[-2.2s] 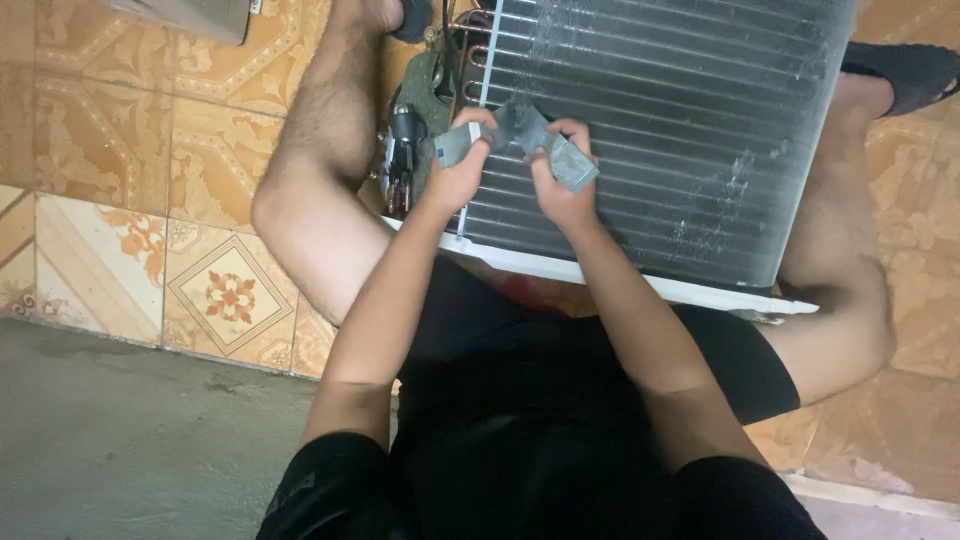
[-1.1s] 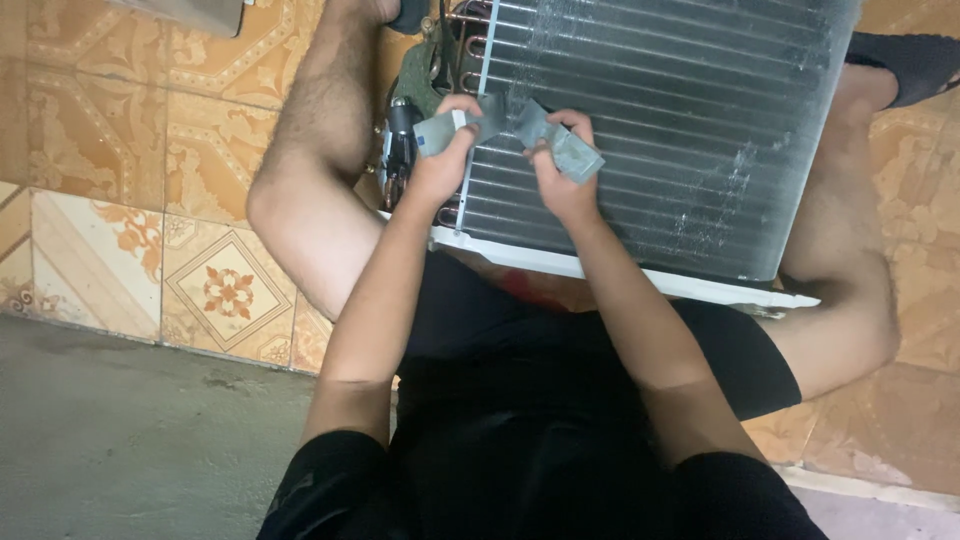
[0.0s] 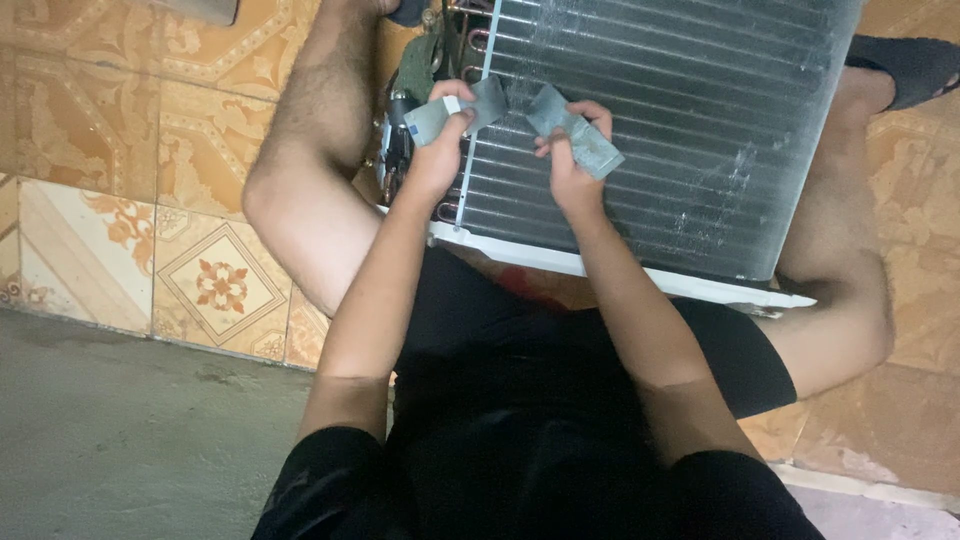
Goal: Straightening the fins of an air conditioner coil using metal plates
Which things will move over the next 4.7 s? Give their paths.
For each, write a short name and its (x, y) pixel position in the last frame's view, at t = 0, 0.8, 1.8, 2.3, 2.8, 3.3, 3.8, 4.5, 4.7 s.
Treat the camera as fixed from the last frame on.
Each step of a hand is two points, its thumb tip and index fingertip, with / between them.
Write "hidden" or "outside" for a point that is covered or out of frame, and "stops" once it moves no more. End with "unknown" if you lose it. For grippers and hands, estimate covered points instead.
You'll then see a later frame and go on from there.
bent gray metal plate with white label: (454, 111) (467, 119) (468, 117) (461, 112) (466, 118) (468, 119) (474, 127) stops
bent galvanized metal plate: (574, 131) (555, 133) stops
left hand: (465, 117)/(471, 100) (481, 128)/(492, 112) (483, 123)/(488, 116) (475, 116)/(486, 100) (481, 124)/(492, 108) (483, 125)/(494, 109) (487, 128)/(498, 120) stops
right hand: (556, 131)/(573, 108) (537, 138)/(549, 111) (538, 141)/(549, 113) (544, 137)/(553, 107) (539, 137)/(550, 108) stops

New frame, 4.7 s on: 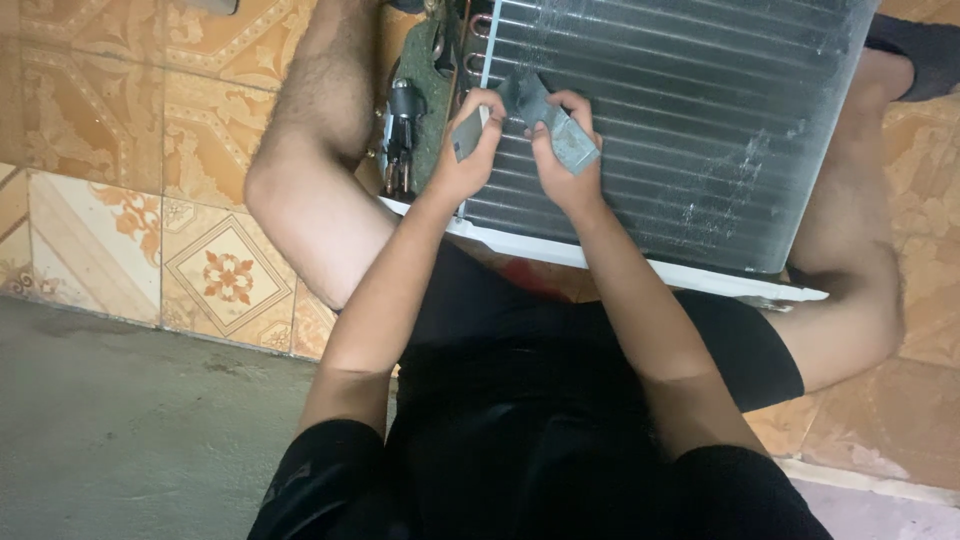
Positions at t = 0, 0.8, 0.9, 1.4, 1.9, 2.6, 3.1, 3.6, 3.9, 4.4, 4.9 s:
right hand: (539, 128)/(550, 97) (543, 128)/(553, 97) (542, 128)/(553, 98) (541, 130)/(550, 99) (558, 119)/(572, 90) (544, 123)/(552, 90) stops

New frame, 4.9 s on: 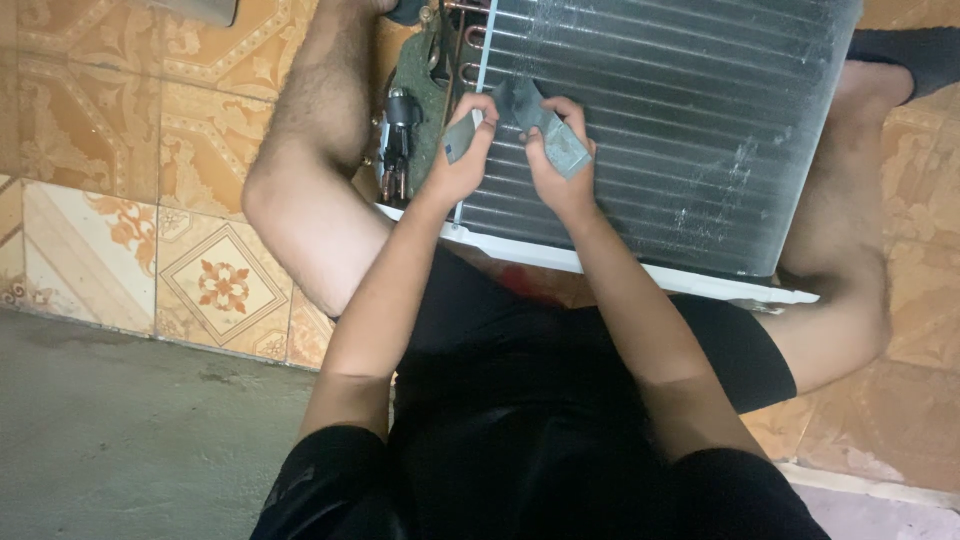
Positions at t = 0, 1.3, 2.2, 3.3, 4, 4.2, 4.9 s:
bent gray metal plate with white label: (471, 123) (472, 122) (474, 116) (474, 105) stops
bent galvanized metal plate: (550, 129) (546, 133) (548, 126) (570, 105) (562, 103) stops
left hand: (486, 129)/(496, 118) (488, 126)/(495, 119) (491, 116)/(502, 106) (489, 109)/(499, 96) stops
right hand: (534, 132)/(543, 102) (528, 139)/(540, 106) (529, 131)/(548, 97) (552, 113)/(563, 81) (542, 108)/(554, 77) stops

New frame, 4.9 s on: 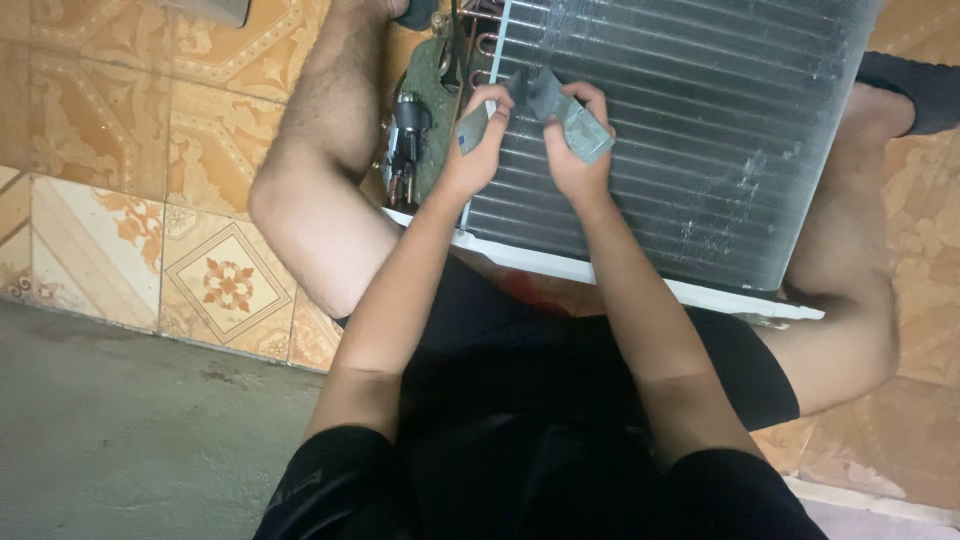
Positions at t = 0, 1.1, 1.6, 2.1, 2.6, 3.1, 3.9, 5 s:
left hand: (501, 114)/(512, 107) (503, 116)/(515, 106) (493, 100)/(503, 83) (509, 107)/(520, 91) (509, 107)/(522, 91) (515, 112)/(530, 93) (514, 108)/(523, 86) (513, 96)/(525, 81)

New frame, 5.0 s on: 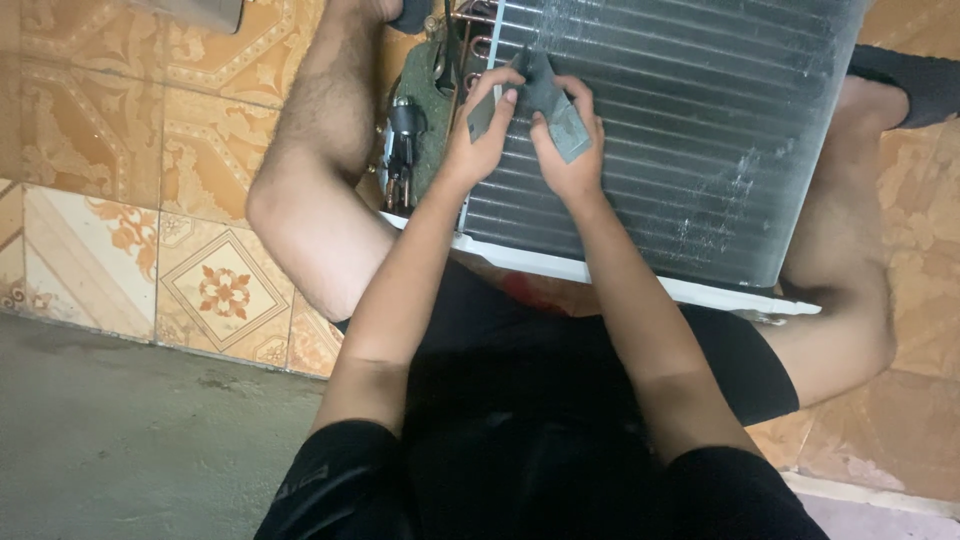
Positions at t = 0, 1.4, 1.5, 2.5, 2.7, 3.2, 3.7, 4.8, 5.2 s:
bent gray metal plate with white label: (492, 100) (493, 102) (492, 104) (493, 102) (491, 103) (478, 89) (493, 99) (476, 90) (479, 96)
left hand: (507, 98)/(520, 83) (508, 102)/(518, 85) (507, 101)/(520, 85) (508, 99)/(521, 84) (507, 99)/(519, 88) (495, 85)/(502, 69) (510, 97)/(521, 80) (492, 88)/(499, 71) (495, 97)/(502, 80)

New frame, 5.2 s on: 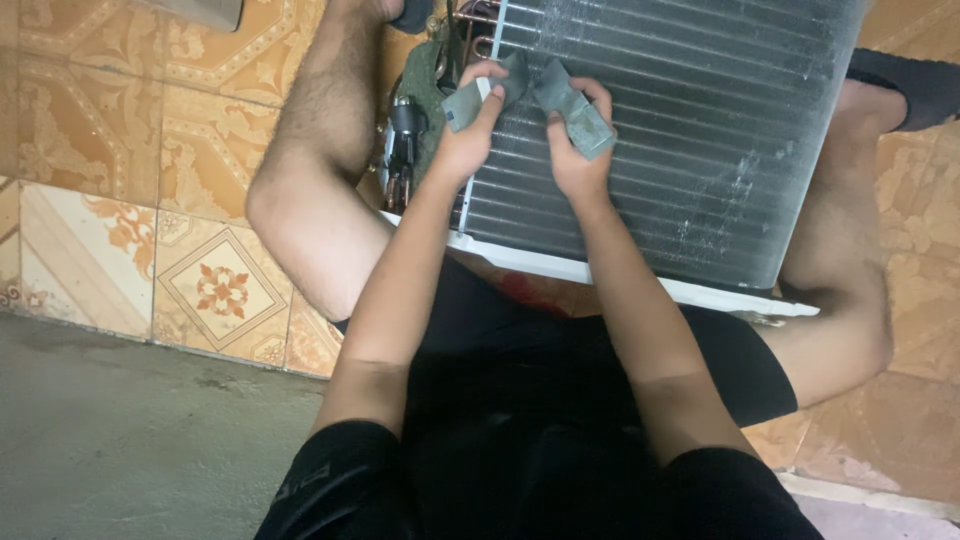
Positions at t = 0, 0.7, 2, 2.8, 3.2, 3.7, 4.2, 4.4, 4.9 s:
bent gray metal plate with white label: (482, 93) (479, 100) (473, 97) (476, 101) (478, 107) (479, 109) (477, 113) stops
left hand: (498, 95)/(505, 77) (498, 102)/(505, 86) (491, 104)/(495, 84) (496, 106)/(501, 88) (495, 115)/(503, 97) (496, 117)/(503, 101) stops
right hand: (556, 120)/(574, 82) (552, 124)/(565, 85) (558, 125)/(569, 86) (549, 126)/(560, 90) (552, 128)/(563, 88) (549, 127)/(561, 94) stops

